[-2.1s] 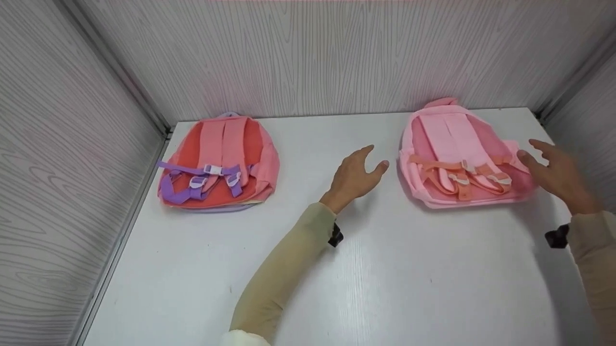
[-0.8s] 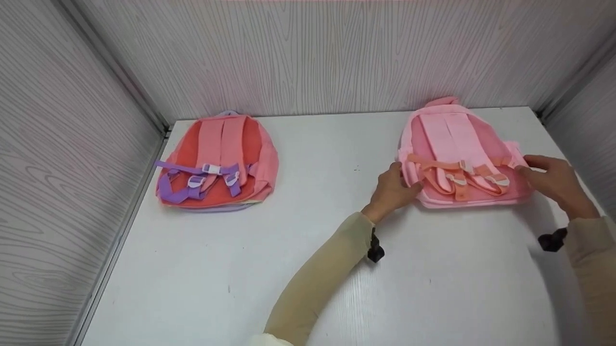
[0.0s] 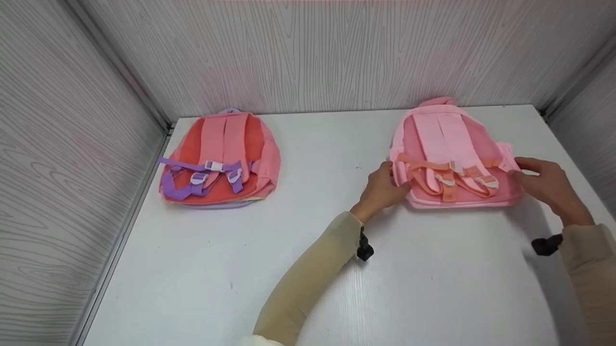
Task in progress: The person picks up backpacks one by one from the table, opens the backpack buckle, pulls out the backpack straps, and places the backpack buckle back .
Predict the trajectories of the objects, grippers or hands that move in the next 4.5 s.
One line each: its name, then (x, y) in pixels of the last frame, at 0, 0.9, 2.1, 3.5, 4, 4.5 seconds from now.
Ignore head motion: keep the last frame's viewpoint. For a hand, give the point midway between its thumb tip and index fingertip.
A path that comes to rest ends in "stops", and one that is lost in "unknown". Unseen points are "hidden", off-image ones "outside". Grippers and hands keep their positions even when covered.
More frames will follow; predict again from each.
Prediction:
light pink backpack with orange straps: (450, 157) (428, 159) (393, 169) (359, 174) stops
left hand: (401, 170) (374, 173) (338, 182) (299, 190) (303, 176) (335, 175)
right hand: (508, 159) (483, 164) (447, 175) (416, 182) (405, 172) (378, 177)

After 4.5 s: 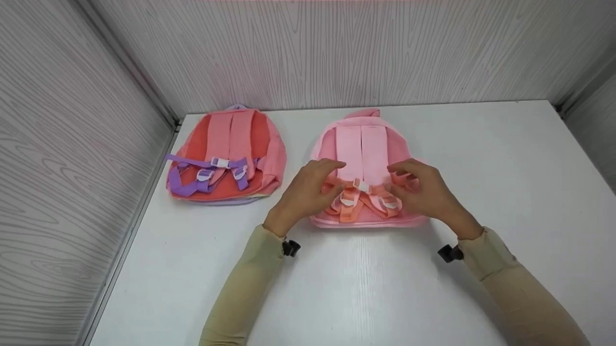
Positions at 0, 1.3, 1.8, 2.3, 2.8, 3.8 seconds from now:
left hand: (341, 172) (354, 180) stops
right hand: (384, 175) (360, 185) stops

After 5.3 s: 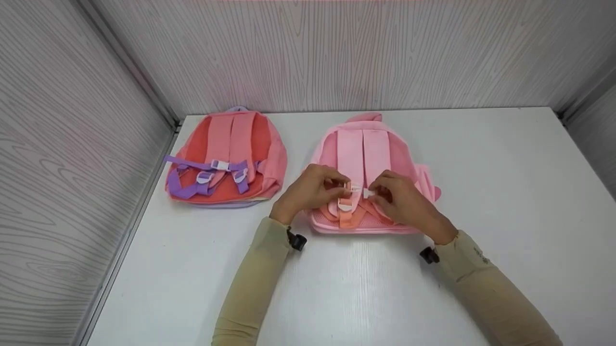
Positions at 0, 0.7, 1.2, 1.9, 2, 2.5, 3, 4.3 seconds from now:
right hand: (365, 192) (361, 191) (351, 187) stops

